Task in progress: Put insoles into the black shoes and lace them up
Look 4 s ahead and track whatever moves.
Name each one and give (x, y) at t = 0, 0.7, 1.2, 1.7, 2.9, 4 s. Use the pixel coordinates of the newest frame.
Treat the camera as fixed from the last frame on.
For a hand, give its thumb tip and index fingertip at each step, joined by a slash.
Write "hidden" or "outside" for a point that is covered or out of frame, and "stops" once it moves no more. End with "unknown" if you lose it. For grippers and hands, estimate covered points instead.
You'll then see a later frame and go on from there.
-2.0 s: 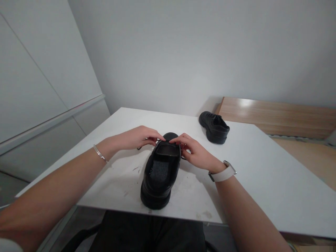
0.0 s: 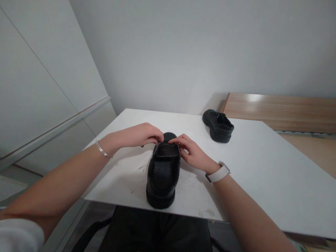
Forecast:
black shoelace: (166, 142) (164, 142) (164, 142) (164, 142) (165, 129) (165, 129)
left hand: (158, 142)/(160, 145) (157, 145)/(156, 147) (158, 144)/(157, 146) (159, 144)/(160, 142) (168, 123)/(167, 125) (166, 120)/(163, 115)
right hand: (182, 152)/(168, 144) (182, 151)/(168, 144) (181, 151)/(168, 144) (182, 151)/(169, 145) (168, 127)/(169, 129) (167, 122)/(171, 121)

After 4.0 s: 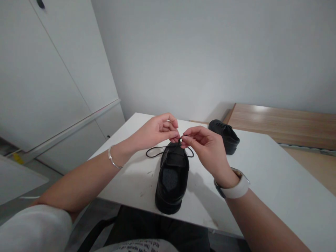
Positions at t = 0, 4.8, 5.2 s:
black shoelace: (178, 143) (177, 148) (180, 150)
left hand: (180, 134)/(177, 129) (126, 90)/(130, 89) (126, 118)/(125, 120)
right hand: (181, 137)/(184, 136) (291, 142)/(283, 143) (245, 162)/(246, 159)

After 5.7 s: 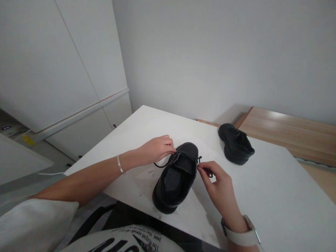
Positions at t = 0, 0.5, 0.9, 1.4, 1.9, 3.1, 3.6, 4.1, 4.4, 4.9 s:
black shoelace: (186, 156) (186, 156) (186, 156) (186, 155) (189, 157) (195, 156) (215, 153) (201, 154) (191, 156) (183, 153)
left hand: (174, 153)/(175, 155) (171, 152)/(170, 156) (172, 153)/(170, 157) (177, 152)/(176, 155) (181, 156)/(184, 154) (186, 123)/(185, 126) (230, 123)/(221, 124) (206, 123)/(212, 116) (166, 116)/(163, 118) (159, 139)/(158, 140)
right hand: (200, 168)/(199, 169) (200, 166)/(197, 167) (201, 167)/(197, 168) (200, 168)/(197, 167) (200, 167)/(196, 163) (228, 133)/(223, 133) (221, 125)/(217, 129) (212, 129)/(211, 127) (253, 146)/(244, 148) (217, 165)/(216, 164)

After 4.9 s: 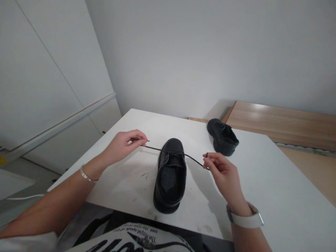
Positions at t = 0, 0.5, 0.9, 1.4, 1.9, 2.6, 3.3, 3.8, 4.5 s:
black shoelace: (173, 152) (175, 155) (175, 154) (177, 155) (179, 151) (179, 149) (174, 156) stops
left hand: (147, 141)/(147, 143) (164, 157)/(166, 159) (165, 157)/(169, 157) (167, 160)/(168, 162) (177, 130)/(177, 133) (185, 144)/(183, 142) (155, 136)/(155, 136) (162, 159)/(165, 162) (167, 160)/(168, 163)
right hand: (205, 159)/(204, 158) (189, 161)/(185, 161) (188, 162)/(182, 157) (184, 162)/(180, 164) (190, 144)/(188, 145) (182, 146)/(187, 137) (211, 147)/(212, 147) (190, 165)/(187, 167) (188, 163)/(183, 164)

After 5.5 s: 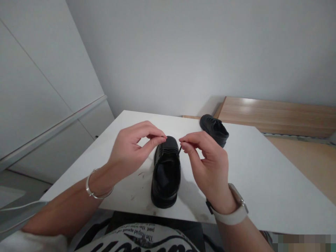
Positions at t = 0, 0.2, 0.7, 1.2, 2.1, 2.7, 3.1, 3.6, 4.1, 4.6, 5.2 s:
black leather shoe: (166, 173) (166, 173) (166, 173) (166, 173) (166, 173) (166, 173) (166, 173) (166, 173) (166, 173) (165, 177) (183, 143)
black shoelace: (170, 150) (168, 151) (170, 151) (171, 153) (173, 156) (176, 155) (175, 163) (172, 154) (170, 160) (168, 161) (182, 129)
left hand: (165, 139)/(166, 143) (168, 138)/(168, 141) (179, 160)/(177, 161) (168, 158)/(174, 160) (173, 156)/(171, 156) (174, 156)/(174, 162) (172, 164)/(171, 163) (174, 166)/(174, 168) (167, 170)/(172, 171) (160, 172)/(167, 150) (173, 131)/(182, 125)
right hand: (183, 145)/(177, 146) (176, 144)/(171, 147) (171, 148)/(169, 147) (170, 152)/(166, 157) (178, 156)/(177, 158) (186, 158)/(182, 157) (187, 175)/(182, 179) (175, 160)/(170, 160) (179, 160)/(175, 159) (198, 146)/(203, 137) (206, 134)/(211, 125)

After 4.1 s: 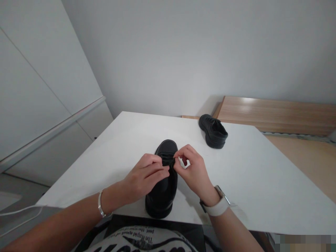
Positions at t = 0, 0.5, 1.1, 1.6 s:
black leather shoe: (162, 180) (163, 178) (180, 143) (189, 139)
black shoelace: (169, 160) (166, 161) (180, 129) (189, 128)
left hand: (165, 171)/(170, 172) (159, 173)/(165, 151) (171, 131)/(180, 125) (182, 131)/(189, 125)
right hand: (177, 160)/(174, 160) (197, 146)/(202, 137) (205, 133)/(209, 125) (207, 136)/(206, 136)

